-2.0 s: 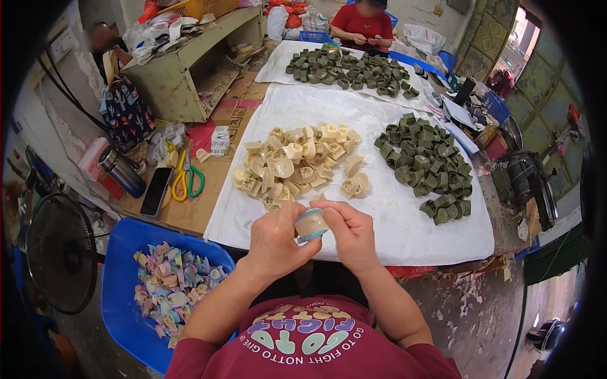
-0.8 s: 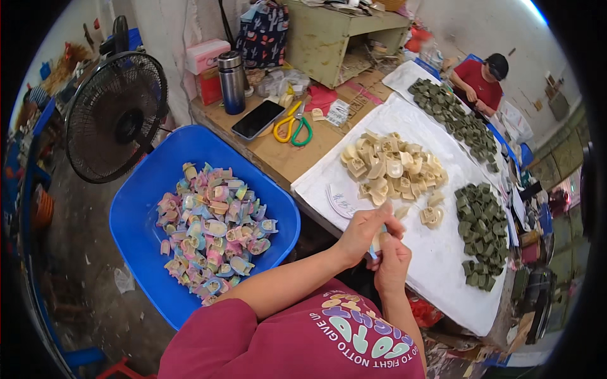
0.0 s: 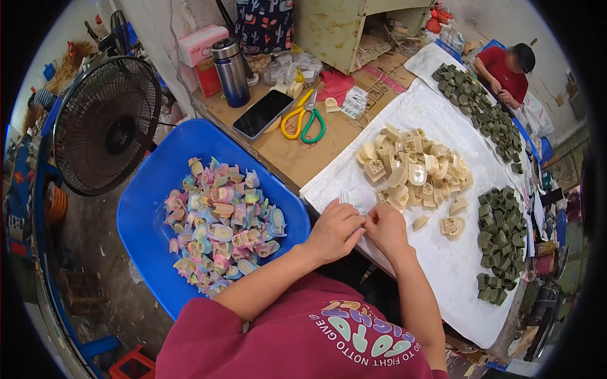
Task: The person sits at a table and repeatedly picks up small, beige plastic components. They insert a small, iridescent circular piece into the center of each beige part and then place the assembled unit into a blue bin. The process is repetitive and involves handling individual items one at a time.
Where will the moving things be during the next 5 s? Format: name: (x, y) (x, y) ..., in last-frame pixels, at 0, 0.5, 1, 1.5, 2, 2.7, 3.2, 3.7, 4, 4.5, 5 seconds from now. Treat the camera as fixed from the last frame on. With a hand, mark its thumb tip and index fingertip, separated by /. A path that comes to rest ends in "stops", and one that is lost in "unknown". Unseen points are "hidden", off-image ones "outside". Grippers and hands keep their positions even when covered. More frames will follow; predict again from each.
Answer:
beige plastic heel: hidden hidden hidden hidden (475, 242) (456, 236) (438, 248) (444, 240) (434, 240) (433, 245) (431, 246)
iridescent wrap piece with white backing: (351, 202) (365, 203) (430, 216) (415, 221) (428, 212) (442, 220) (451, 221) (454, 224) (447, 234) (444, 239) (438, 243)
left hand: (358, 233)/(360, 220) (352, 230)/(356, 219) (353, 207)/(356, 195) (406, 197)/(404, 195) (415, 201)/(420, 200) (431, 214)/(440, 212) (433, 220)/(445, 213) (436, 224)/(441, 220) (428, 227)/(430, 228) (428, 240)/(442, 213) (434, 239)/(446, 222)
right hand: (369, 218)/(373, 218) (369, 219)/(374, 218) (422, 232)/(422, 232) (442, 240)/(447, 226) (476, 243)/(474, 237) (452, 242)/(460, 227) (435, 254)/(455, 243) (440, 253)/(455, 241) (434, 252)/(445, 243) (431, 253)/(443, 245) (427, 251)/(436, 243)

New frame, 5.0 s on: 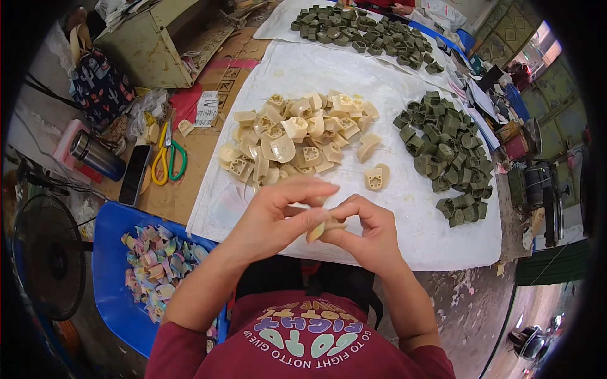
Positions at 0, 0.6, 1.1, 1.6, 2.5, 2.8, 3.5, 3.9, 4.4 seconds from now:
beige plastic heel: (324, 227) (322, 220) (328, 249) (324, 225) (318, 217) (317, 218) (314, 217) (320, 219) (318, 228)
iridescent wrap piece with white backing: (317, 230) (332, 228) (345, 226) (322, 226) (318, 217) (313, 224) (308, 212) (318, 218) (316, 225)
left hand: (321, 219)/(332, 189) (312, 214)/(309, 213) (318, 258)/(318, 252) (313, 239)/(320, 228) (321, 218)/(316, 206) (300, 202)/(323, 189) (315, 213)/(311, 175) (323, 236)/(304, 170) (304, 238)/(320, 204)
right hand: (325, 233)/(332, 219) (317, 228)/(325, 216) (359, 238)/(348, 205) (336, 239)/(337, 221) (330, 218)/(330, 209) (326, 236)/(327, 217) (310, 231)/(310, 199) (323, 233)/(319, 195) (332, 219)/(324, 209)

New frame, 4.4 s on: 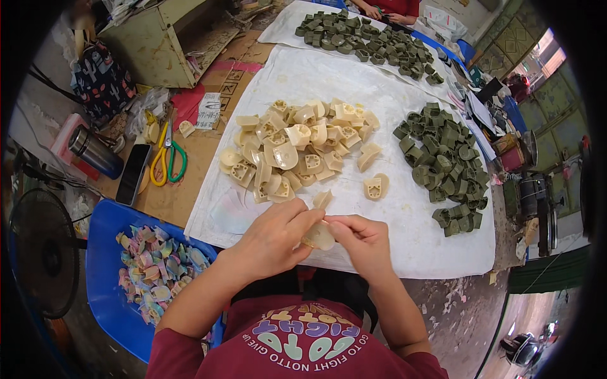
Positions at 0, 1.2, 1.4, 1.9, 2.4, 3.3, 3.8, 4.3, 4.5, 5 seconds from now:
beige plastic heel: (319, 235) (291, 229) (196, 241) hidden hidden hidden hidden hidden hidden hidden
beige plastic heel: (322, 200) (322, 200) (322, 200) (322, 200) (322, 200) (332, 216) (305, 233) (313, 232) (316, 227) (318, 229)
iridescent wrap piece with white backing: (317, 232) (289, 231) (196, 241) hidden hidden hidden hidden hidden hidden hidden
iridescent wrap piece with white backing: (233, 210) (233, 210) (233, 210) (245, 220) (319, 223) (288, 198) (292, 208) (291, 216) (297, 216) (311, 224)
left hand: (305, 245)/(322, 212) (299, 233)/(287, 211) (207, 246)/(195, 228) (215, 244)/(203, 226) (257, 244)/(265, 231) (269, 192)/(282, 183) (278, 202)/(301, 189) (290, 213)/(314, 198) (295, 218)/(309, 207) (304, 221)/(314, 219)
right hand: (333, 226)/(325, 216) (298, 226)/(293, 208) (271, 237)/(271, 220) (260, 232)/(263, 230) (323, 221)/(320, 221) (322, 227)/(330, 205) (313, 243)/(315, 222) (320, 241)/(323, 223) (327, 236)/(329, 219) (328, 236)/(326, 223)

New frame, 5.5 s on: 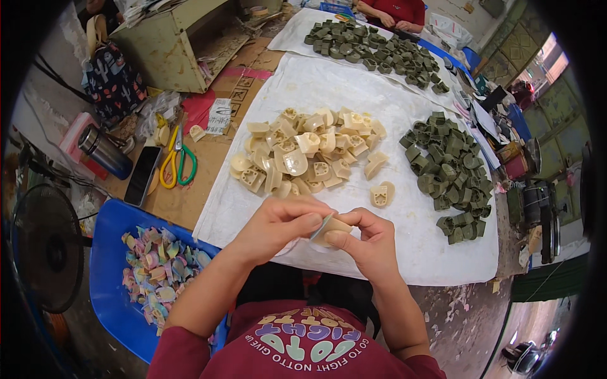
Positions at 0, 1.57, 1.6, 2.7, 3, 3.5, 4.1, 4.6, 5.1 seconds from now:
beige plastic heel: (332, 230) (327, 231) (327, 228) (331, 218) (316, 232) (309, 223) (326, 230) (318, 226) (317, 233)
left hand: (320, 221)/(330, 209) (317, 245)/(326, 235) (316, 244)/(324, 234) (318, 226)/(323, 206) (303, 210)/(322, 198) (306, 200)/(314, 183) (307, 222)/(318, 188) (314, 233)/(307, 192) (305, 223)/(315, 207)
right hand: (327, 238)/(331, 226) (341, 238)/(334, 219) (340, 240)/(334, 220) (340, 231)/(340, 220) (329, 235)/(326, 212) (314, 232)/(309, 205) (322, 246)/(322, 209) (325, 244)/(327, 209) (327, 240)/(321, 209)

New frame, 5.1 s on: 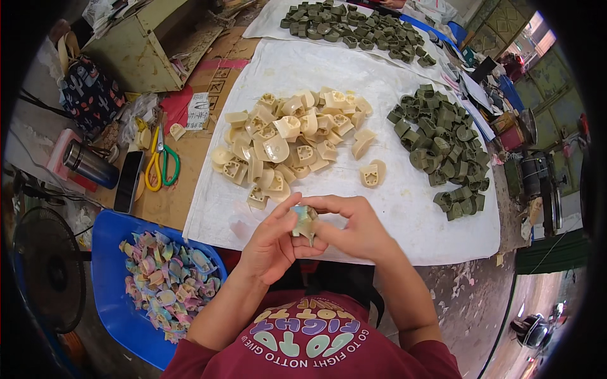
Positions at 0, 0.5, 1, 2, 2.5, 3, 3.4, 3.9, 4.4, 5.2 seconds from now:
iridescent wrap piece with white backing: (300, 218) (296, 229) (292, 224) (302, 212) (302, 238) (309, 234) (312, 221) (301, 213) (309, 210) hidden
left hand: (290, 212)/(301, 193) (283, 216)/(314, 206) (275, 212)/(310, 214) (304, 225)/(290, 173) (297, 241)/(312, 195) (312, 240)/(304, 212) (321, 228)/(307, 206) (317, 228)/(304, 206) (299, 222)/(294, 192) (135, 265)/(127, 261)
right hand: (315, 228)/(306, 196) (321, 240)/(302, 212) (313, 236)/(301, 208) (322, 212)/(315, 193) (313, 219)/(309, 217) (320, 216)/(311, 210) (323, 208)/(314, 201) (316, 215)/(307, 200) (320, 215)/(307, 225) (273, 239)/(273, 232)

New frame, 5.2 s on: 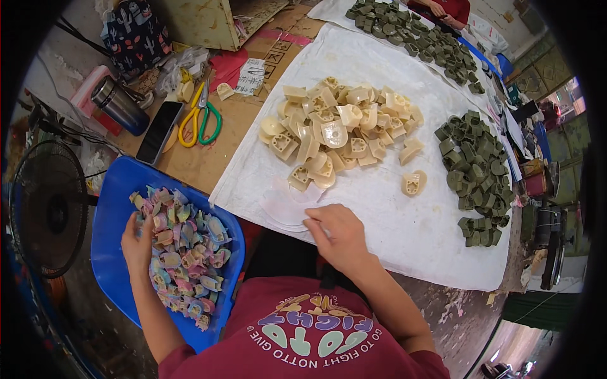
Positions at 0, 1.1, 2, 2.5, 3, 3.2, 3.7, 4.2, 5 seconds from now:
beige plastic heel: (414, 183) (414, 183) (414, 183) (423, 178) (378, 176) (370, 176) (335, 169) (343, 204) (390, 193)
iridescent wrap piece with white backing: (289, 207) (405, 197) (382, 210) (348, 173) (371, 121) (364, 119) (333, 118) (350, 145) (340, 196)
left hand: (146, 219)/(139, 213) (327, 232)/(335, 216) (370, 232)/(369, 204) (340, 156)/(353, 154) (363, 118)/(367, 129) (352, 118)/(359, 130) (317, 117)/(343, 121) (327, 144)/(361, 157) (348, 188)/(366, 179)
right hand: (309, 223)/(310, 215) (399, 218)/(397, 215) (395, 220)/(402, 215) (414, 180)/(424, 171) (368, 181)/(378, 156) (373, 175)/(376, 156) (377, 167)/(394, 138) (344, 221)/(329, 198) (395, 198)/(395, 176)

